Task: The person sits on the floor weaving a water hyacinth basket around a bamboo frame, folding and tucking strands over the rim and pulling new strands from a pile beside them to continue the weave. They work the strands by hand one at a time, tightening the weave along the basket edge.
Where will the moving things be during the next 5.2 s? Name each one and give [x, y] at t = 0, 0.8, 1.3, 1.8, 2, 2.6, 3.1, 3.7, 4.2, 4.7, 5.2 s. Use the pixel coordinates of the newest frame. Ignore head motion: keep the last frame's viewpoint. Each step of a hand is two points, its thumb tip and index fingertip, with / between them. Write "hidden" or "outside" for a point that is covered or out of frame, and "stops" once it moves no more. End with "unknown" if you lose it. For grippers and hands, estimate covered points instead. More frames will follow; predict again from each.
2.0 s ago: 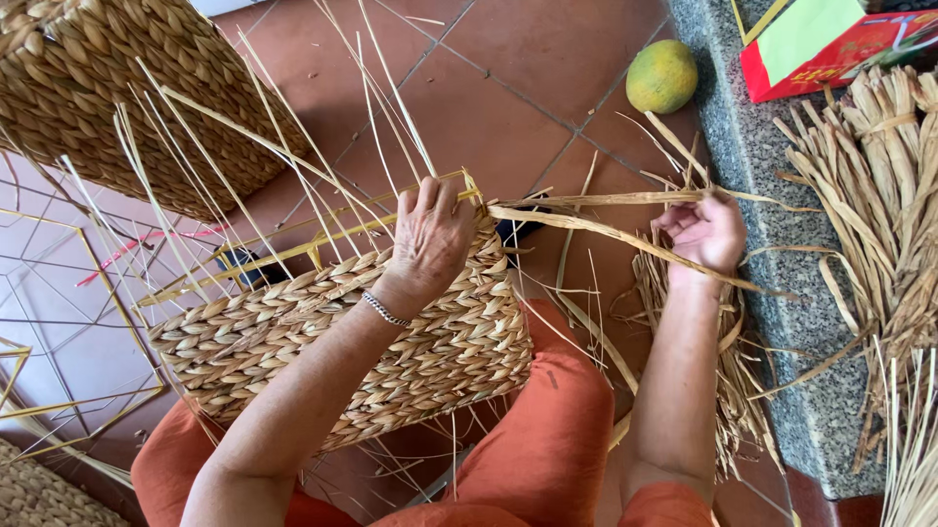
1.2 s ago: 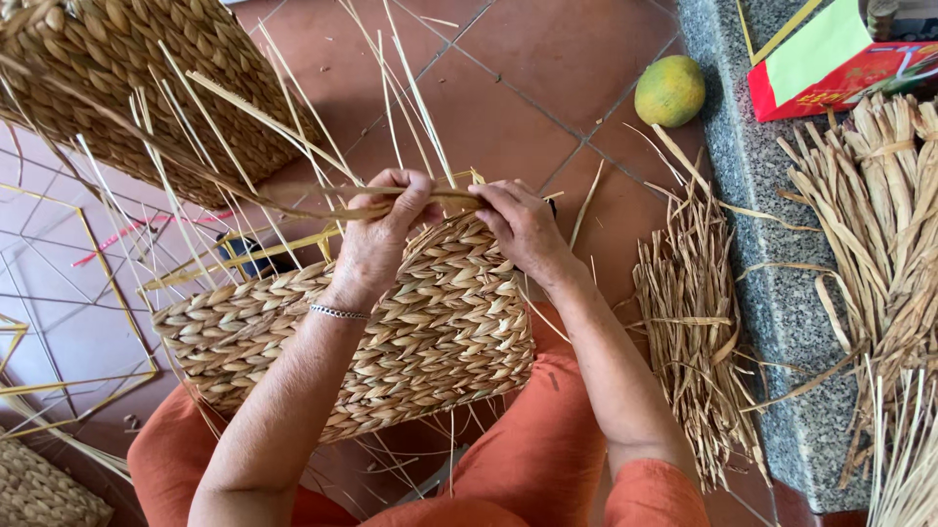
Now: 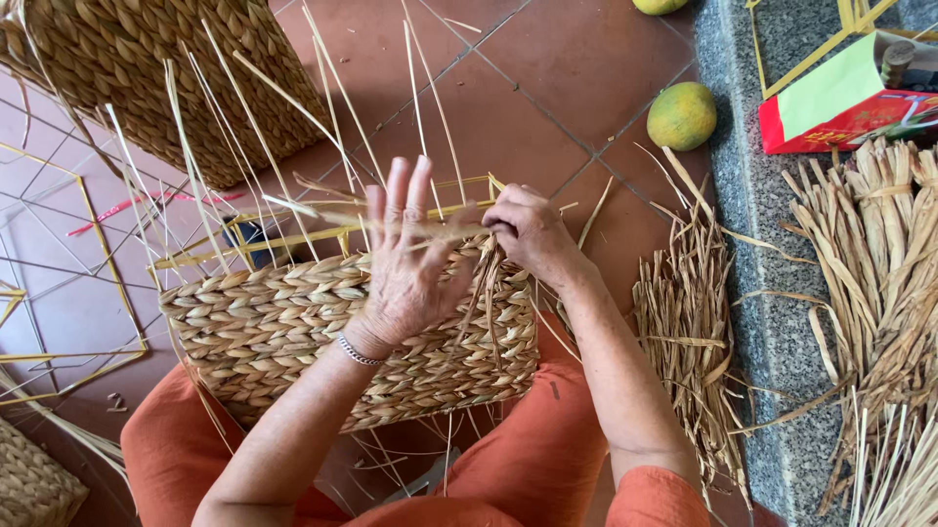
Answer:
left hand: [463, 270]/[468, 219] [377, 259]/[388, 243] [453, 269]/[455, 256] [406, 235]/[436, 211] [455, 248]/[461, 231] [427, 246]/[456, 252] [415, 245]/[427, 218] [421, 267]/[406, 244] [413, 259]/[425, 247] [442, 227]/[436, 212] [422, 254]/[447, 265]
right hand: [497, 220]/[492, 216] [492, 202]/[499, 190] [492, 207]/[481, 200] [482, 215]/[483, 204] [492, 215]/[493, 207] [482, 215]/[478, 202] [474, 219]/[479, 219] [475, 210]/[482, 198] [479, 241]/[462, 218] [473, 222]/[468, 211] [457, 224]/[456, 213]

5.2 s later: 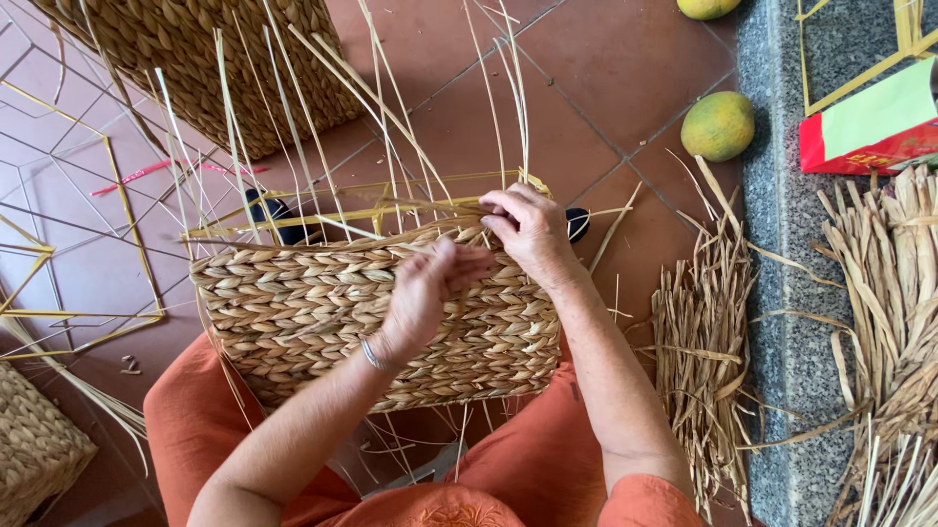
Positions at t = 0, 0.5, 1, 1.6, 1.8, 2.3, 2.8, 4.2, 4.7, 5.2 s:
left hand: [447, 244]/[470, 257] [432, 242]/[430, 223] [434, 258]/[421, 239] [416, 227]/[420, 217] [418, 230]/[436, 208] [439, 188]/[444, 181] [447, 257]/[433, 195] [395, 266]/[375, 237] [420, 269]/[423, 257] [431, 260]/[445, 250]
right hand: [484, 216]/[484, 205] [478, 221]/[483, 218] [483, 209]/[490, 193] [478, 242]/[470, 217] [473, 224]/[479, 213] [487, 218]/[485, 208] [474, 222]/[474, 220] [477, 209]/[501, 186] [484, 208]/[474, 205] [471, 221]/[472, 212]

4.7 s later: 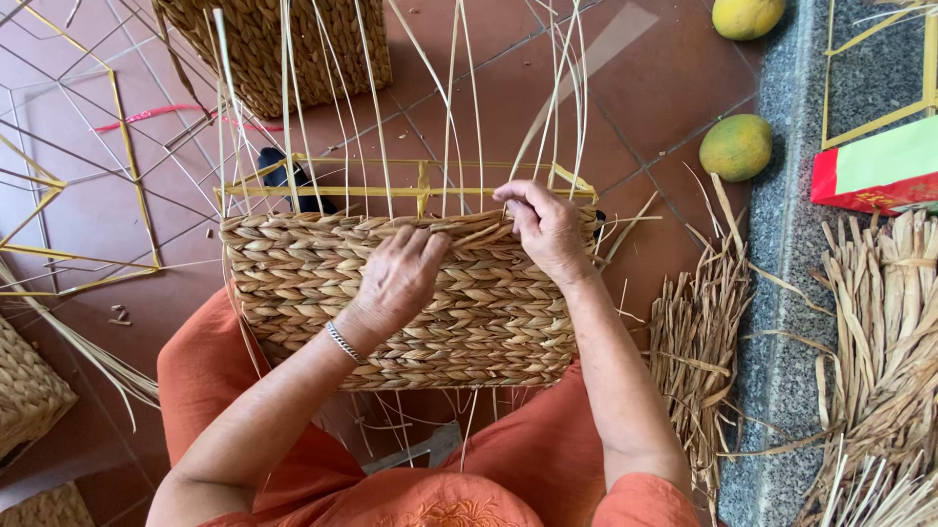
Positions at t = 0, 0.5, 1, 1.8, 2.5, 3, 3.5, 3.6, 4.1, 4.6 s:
partly woven basket on yellow frame: [407, 285] [409, 287] [411, 286] [409, 286] [412, 285] [411, 285] [418, 284] [415, 285] [413, 285] [386, 292]
left hand: [437, 251]/[442, 240] [455, 244]/[471, 236] [468, 200]/[469, 204] [426, 242]/[422, 235] [457, 272]/[443, 243] [430, 224]/[447, 201] [473, 191]/[470, 185] [454, 192]/[459, 197] [452, 248]/[449, 193] [399, 229]/[402, 222]
right hand: [510, 199]/[502, 194] [495, 210]/[498, 201] [506, 210]/[502, 202] [491, 202]/[497, 202] [488, 201]/[482, 198] [473, 215]/[476, 205] [494, 212]/[491, 205] [489, 211]/[485, 203] [476, 217]/[474, 213] [484, 218]/[495, 195]

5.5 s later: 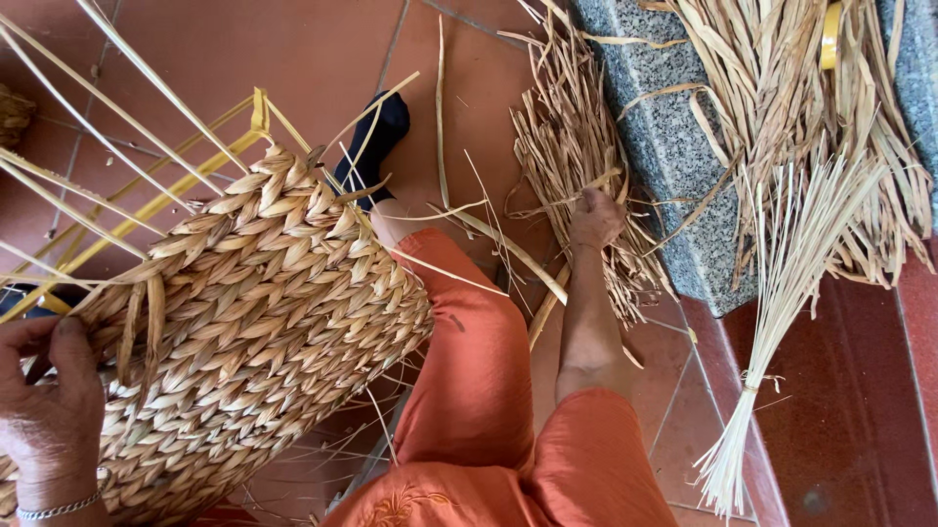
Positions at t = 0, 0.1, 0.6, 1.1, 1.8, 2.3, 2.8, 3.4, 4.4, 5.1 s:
partly woven basket on yellow frame: [227, 329] [226, 331] [220, 316] [208, 307] [206, 348] [206, 348] [236, 332] [249, 321] [267, 306] [256, 311]
dried water hyacinth strand: hidden hidden [582, 200] [613, 204] [408, 240] outside outside [18, 407] [66, 378] [53, 402]
left hand: [71, 346]/[63, 343] [71, 338]/[60, 340] [84, 306]/[85, 313] [65, 294]/[59, 294] [320, 296]/[295, 263] outside [100, 311]/[79, 306] [242, 227]/[228, 214] [271, 278]/[247, 257] [216, 207]/[194, 178]
right hand: [579, 185]/[585, 176] [577, 181]/[594, 182] [585, 177]/[597, 153] [560, 210]/[578, 220] [453, 240]/[455, 232] [562, 184]/[575, 172] [270, 197]/[248, 171] [266, 214]/[256, 209] [237, 175]/[226, 186] [247, 190]/[234, 185]

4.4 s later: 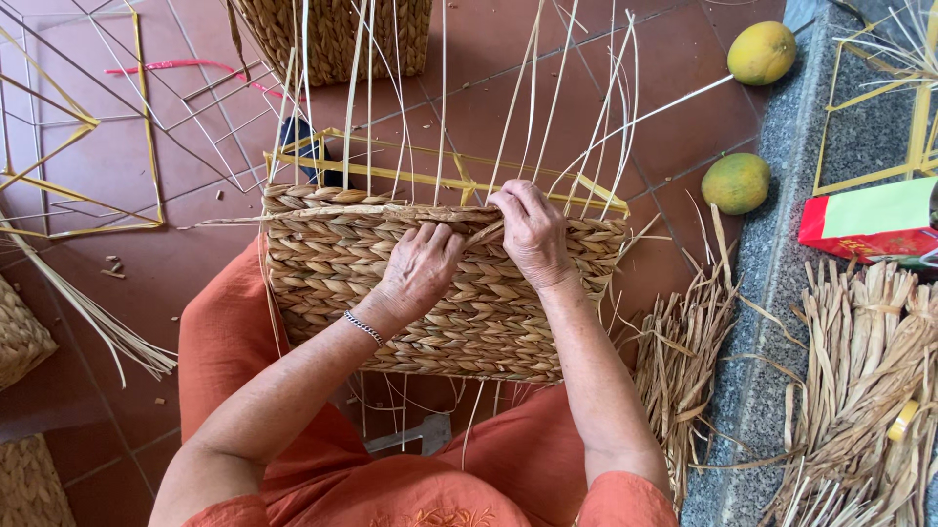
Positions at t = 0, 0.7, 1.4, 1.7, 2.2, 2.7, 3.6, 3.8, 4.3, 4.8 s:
partly woven basket on yellow frame: [440, 275] [440, 273] [440, 275] [431, 275] [405, 268] [372, 263] [442, 277] stops
dried water hyacinth strand: [349, 214] [344, 221] [413, 286] [410, 283] [307, 281] [241, 278] [336, 291] stops
dried water hyacinth strand: hidden hidden hidden hidden hidden hidden [590, 336] [438, 283] [5, 154] [350, 208]
left hand: [450, 261]/[455, 238] [477, 200]/[481, 176] [450, 232]/[460, 202] [439, 216]/[445, 205] [344, 196]/[354, 191] [298, 175]/[299, 173] [471, 307]/[478, 267] [430, 263]/[451, 255] [205, 155]/[214, 128] [481, 215]/[481, 205]
right hand: [505, 195]/[495, 195] [506, 207]/[503, 199] [486, 217]/[485, 210] [476, 196]/[481, 203] [664, 324]/[671, 317] [614, 392]/[628, 362] [596, 356]/[607, 349] [474, 336]/[481, 327] [504, 205]/[508, 182] [508, 223]/[512, 217]

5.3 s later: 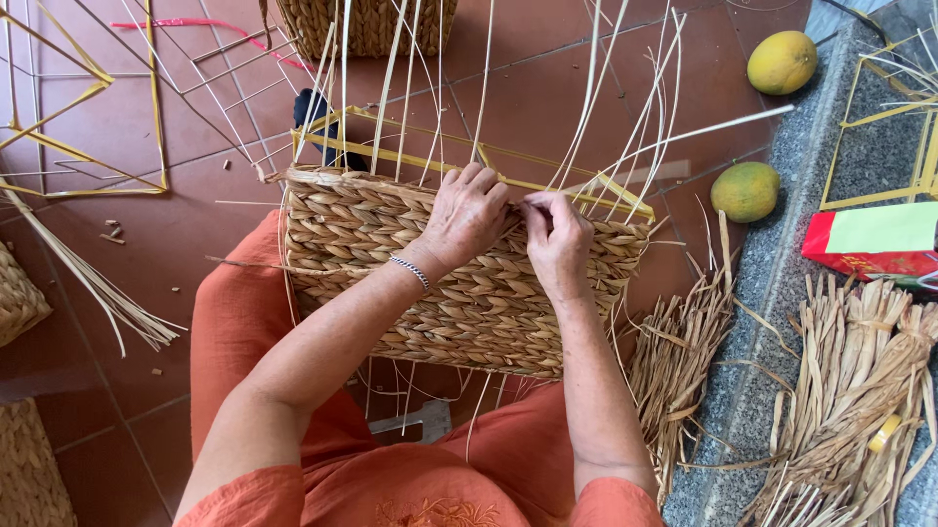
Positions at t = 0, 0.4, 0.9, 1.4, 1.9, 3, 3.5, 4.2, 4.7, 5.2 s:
dried water hyacinth strand: [369, 187] [377, 192] [401, 208] [350, 202] [353, 205] hidden hidden hidden hidden hidden
left hand: [504, 205]/[505, 191] [432, 262]/[427, 243] [377, 227]/[387, 205] [481, 195]/[498, 185] [473, 232]/[491, 209] [470, 218]/[476, 224] [441, 193]/[432, 191] [458, 188]/[464, 186] [472, 207]/[475, 215] [447, 200]/[436, 204]
right hand: [527, 204]/[532, 199] [511, 186]/[501, 184] [497, 213]/[494, 201] [499, 226]/[498, 214] [501, 233]/[494, 219] [479, 240]/[485, 224] [491, 217]/[509, 214] [498, 209]/[502, 201] [480, 224]/[496, 207] [567, 267]/[568, 255]

